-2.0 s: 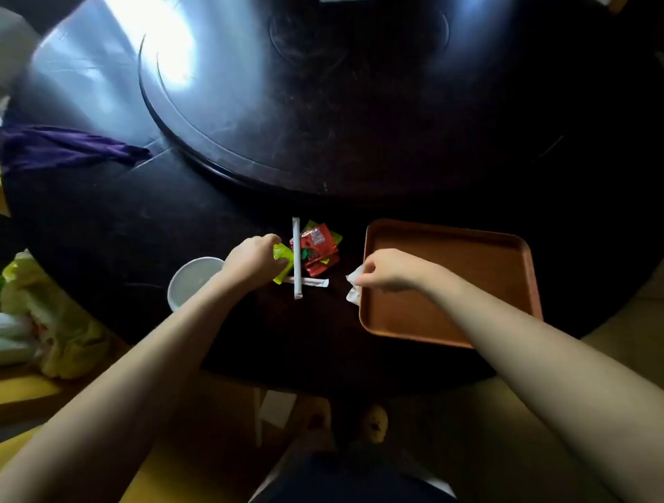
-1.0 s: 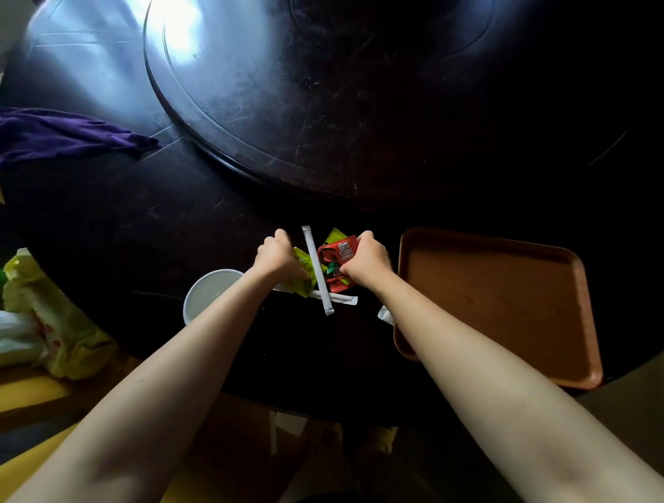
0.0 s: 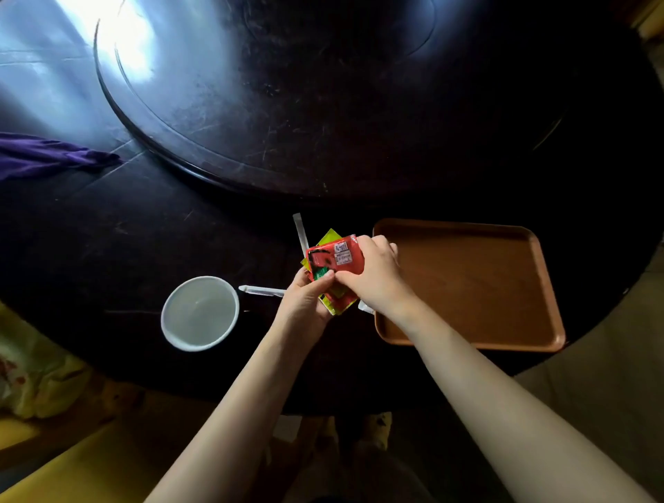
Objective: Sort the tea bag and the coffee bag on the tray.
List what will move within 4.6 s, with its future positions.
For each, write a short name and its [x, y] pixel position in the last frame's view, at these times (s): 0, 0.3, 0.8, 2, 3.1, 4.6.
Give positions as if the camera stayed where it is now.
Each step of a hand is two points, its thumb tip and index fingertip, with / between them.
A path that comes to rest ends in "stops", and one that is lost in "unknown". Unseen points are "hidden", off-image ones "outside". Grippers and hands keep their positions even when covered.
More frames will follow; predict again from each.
green Lipton tea bag: [330, 240] [362, 238] [397, 247] [428, 249] [447, 245] [447, 245]
green Lipton tea bag: [332, 302] [357, 299] [347, 302] hidden hidden [506, 242]
red Nescafe coffee sachet: [335, 258] [364, 258] [355, 256] [403, 280] [462, 247] [420, 245]
red Nescafe coffee sachet: [341, 296] [373, 287] [369, 285] [416, 308] [455, 285] [457, 255]
left hand: [336, 271]/[337, 258] [360, 270]/[360, 257] [352, 267]/[357, 256] [396, 285]/[397, 271] [437, 267]/[440, 263] [411, 246]/[417, 239]
right hand: [335, 269]/[350, 244] [380, 249]/[374, 249] [418, 255]/[418, 249] [436, 262]/[434, 251] [459, 246]/[459, 238] [518, 249]/[517, 243]

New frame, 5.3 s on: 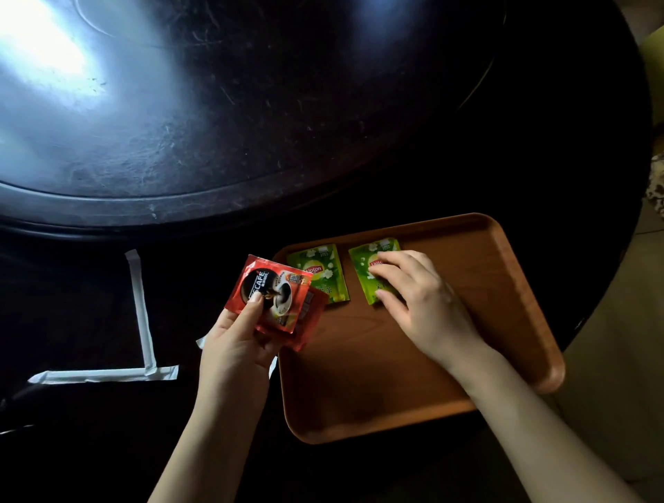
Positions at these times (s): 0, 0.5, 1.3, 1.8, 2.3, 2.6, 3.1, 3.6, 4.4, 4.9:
red Nescafe coffee sachet: [271, 294] [350, 285] [427, 254] [423, 255] [433, 249] [433, 249] [438, 256] [422, 256] [420, 261] [423, 264]
red Nescafe coffee sachet: [302, 320] [353, 330] [361, 299] [367, 300] [442, 289] [451, 300] [501, 279] [473, 256] stops
left hand: [263, 293]/[270, 286] [343, 282]/[340, 272] [344, 285]/[350, 275] [348, 289]/[354, 278] [409, 278]/[403, 263] [426, 301]/[424, 270] [428, 265]/[429, 241] [426, 277]/[427, 261] [406, 299]/[382, 262] [430, 304]/[409, 267]
right hand: [381, 291]/[374, 265] [369, 280]/[362, 274] [440, 258]/[458, 251] [432, 258]/[454, 249] [473, 293]/[461, 266] [504, 318]/[483, 284] [511, 272]/[518, 254] [479, 265]/[501, 247] [450, 274]/[457, 245] [448, 271]/[462, 242]

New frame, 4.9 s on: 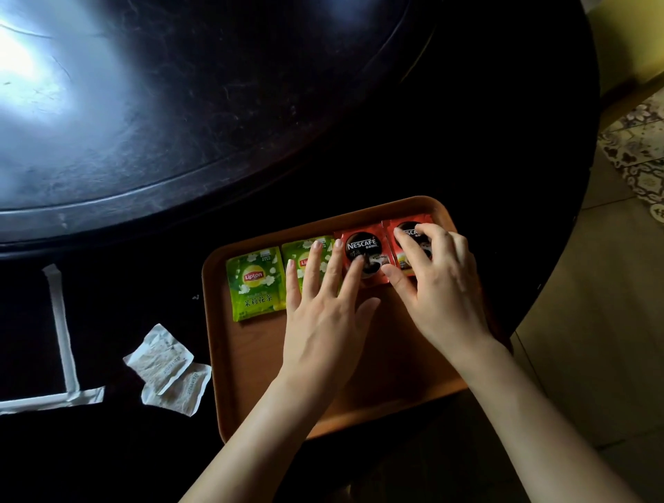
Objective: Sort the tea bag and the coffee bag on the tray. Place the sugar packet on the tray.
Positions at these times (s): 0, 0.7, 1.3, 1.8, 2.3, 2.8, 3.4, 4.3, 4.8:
brown and white sugar packet: [179, 390] [179, 390] [176, 384] [171, 335] [239, 349] [274, 369] [266, 391] [281, 366] [289, 359]
brown and white sugar packet: [159, 358] [159, 358] [145, 351] [134, 332] [180, 342] [175, 353] [272, 352] [332, 343] [322, 351]
left hand: [372, 296]/[353, 258] [162, 379]/[116, 330] [151, 356]/[140, 352] [146, 331]/[159, 326] [184, 332]/[198, 313] [159, 337]/[185, 327] [217, 336]/[257, 327] [286, 383]/[277, 350] [288, 388]/[286, 355]
right hand: [390, 260]/[406, 228] [193, 383]/[208, 355] [178, 377]/[176, 363] [149, 375]/[172, 350] [249, 345]/[246, 334] [279, 357]/[291, 357] [308, 352]/[295, 336] [335, 350]/[351, 343] [314, 362]/[318, 329]

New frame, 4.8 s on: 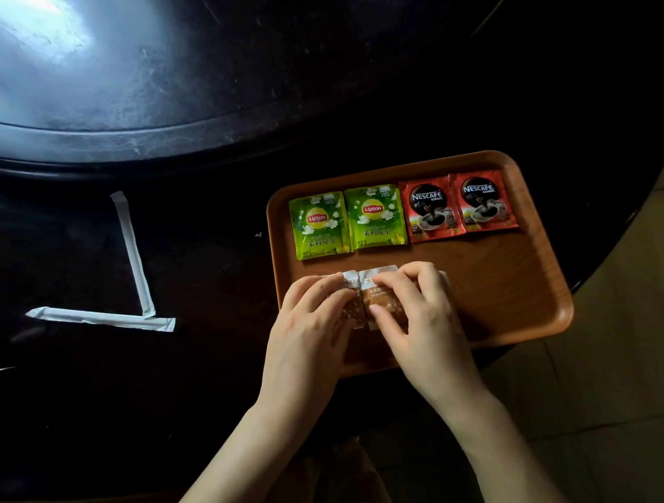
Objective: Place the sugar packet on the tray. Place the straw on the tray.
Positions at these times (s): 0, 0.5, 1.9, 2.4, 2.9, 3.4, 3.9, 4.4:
paper-wrapped straw: [134, 254] [134, 254] [144, 260] [152, 287] [165, 344] [478, 273] [476, 270] [537, 287]
paper-wrapped straw: [101, 318] [101, 318] [105, 323] [122, 323] [123, 312] [282, 304] [327, 314] [374, 305]
left hand: [348, 327]/[348, 296] [346, 324]/[347, 296] [103, 335]/[70, 309] [114, 315]/[129, 308] [115, 316]/[127, 294] [291, 298]/[300, 289] [342, 304]/[348, 295] [391, 296]/[395, 286]
right hand: [375, 305]/[380, 274] [373, 300]/[380, 269] [184, 284]/[197, 260] [210, 306]/[222, 281] [256, 309]/[243, 317] [562, 269]/[563, 268] [529, 250]/[531, 254] [497, 256]/[480, 266]

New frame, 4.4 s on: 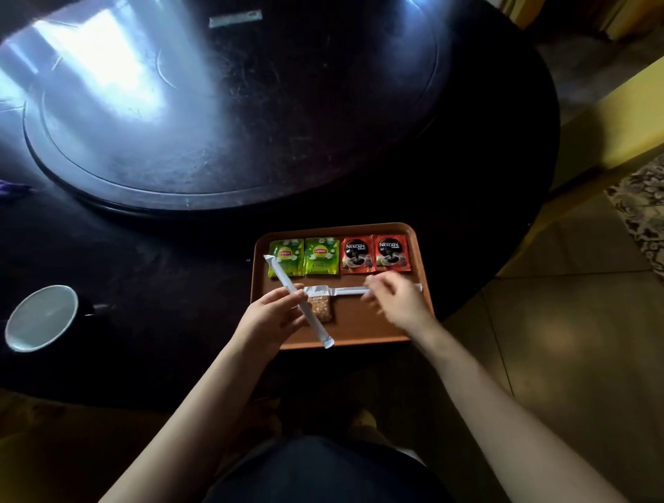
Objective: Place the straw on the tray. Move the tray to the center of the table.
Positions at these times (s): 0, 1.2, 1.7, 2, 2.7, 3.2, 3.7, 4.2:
brown rectangular tray: [340, 285] [340, 285] [340, 285] [340, 285] [340, 285] [339, 286] [339, 291] [321, 249]
green Lipton tea bag: [286, 257] [286, 257] [286, 257] [286, 257] [286, 257] [286, 257] [285, 262] [262, 221]
green Lipton tea bag: [322, 255] [322, 255] [322, 255] [322, 255] [322, 255] [322, 255] [320, 260] [300, 218]
red Nescafe coffee sachet: [357, 254] [357, 254] [357, 254] [357, 254] [357, 254] [357, 254] [356, 259] [340, 214]
red Nescafe coffee sachet: [392, 253] [392, 253] [392, 253] [392, 253] [392, 253] [392, 253] [392, 258] [379, 211]
brown and white sugar packet: [289, 306] [289, 306] [289, 306] [289, 306] [289, 306] [289, 306] [287, 310] [265, 273]
brown and white sugar packet: [320, 303] [320, 303] [320, 303] [320, 303] [320, 303] [320, 303] [316, 308] [296, 270]
paper-wrapped straw: [363, 290] [363, 290] [363, 290] [363, 290] [363, 290] [363, 290] [380, 297] [359, 251]
paper-wrapped straw: [299, 301] [371, 305] [375, 311] [375, 311] [371, 312] [379, 311] [380, 315] [366, 275]
left hand: [304, 293]/[307, 288] [265, 291]/[261, 282] [254, 311]/[246, 296] [253, 312]/[251, 298] [253, 312]/[251, 298] [253, 312]/[254, 295] [253, 319]/[251, 300] [228, 283]/[225, 265]
right hand: [368, 278]/[366, 286] [396, 294]/[395, 295] [398, 300]/[395, 301] [397, 302]/[395, 300] [378, 310]/[372, 304] [426, 295]/[429, 281] [431, 304]/[429, 291] [422, 257]/[420, 244]

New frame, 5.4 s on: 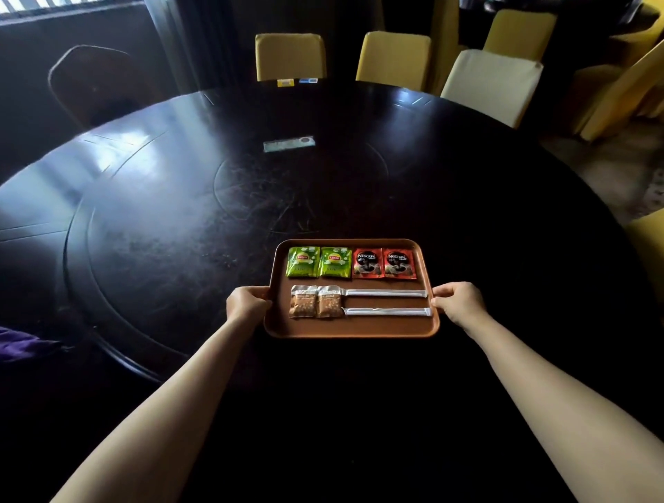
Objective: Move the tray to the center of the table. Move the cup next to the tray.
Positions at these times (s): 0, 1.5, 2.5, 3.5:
black cup with white interior: outside outside [175, 382] [208, 273]
green Lipton tea bag: [335, 262] [323, 270] stops
red Nescafe coffee sachet: [367, 263] [354, 272] stops
red Nescafe coffee sachet: [399, 264] [385, 273] stops
brown and white sugar packet: [303, 302] [290, 311] stops
brown and white sugar packet: [330, 302] [298, 327] [298, 327] hidden
paper-wrapped straw: [385, 294] [347, 322] stops
paper-wrapped straw: [387, 311] [352, 341] [352, 341] hidden
left hand: [269, 304]/[273, 289] outside/[78, 462] [135, 435]/[107, 404] [160, 422]/[133, 394]
right hand: [433, 301]/[430, 296] outside [224, 385]/[228, 371] [241, 272]/[243, 270]

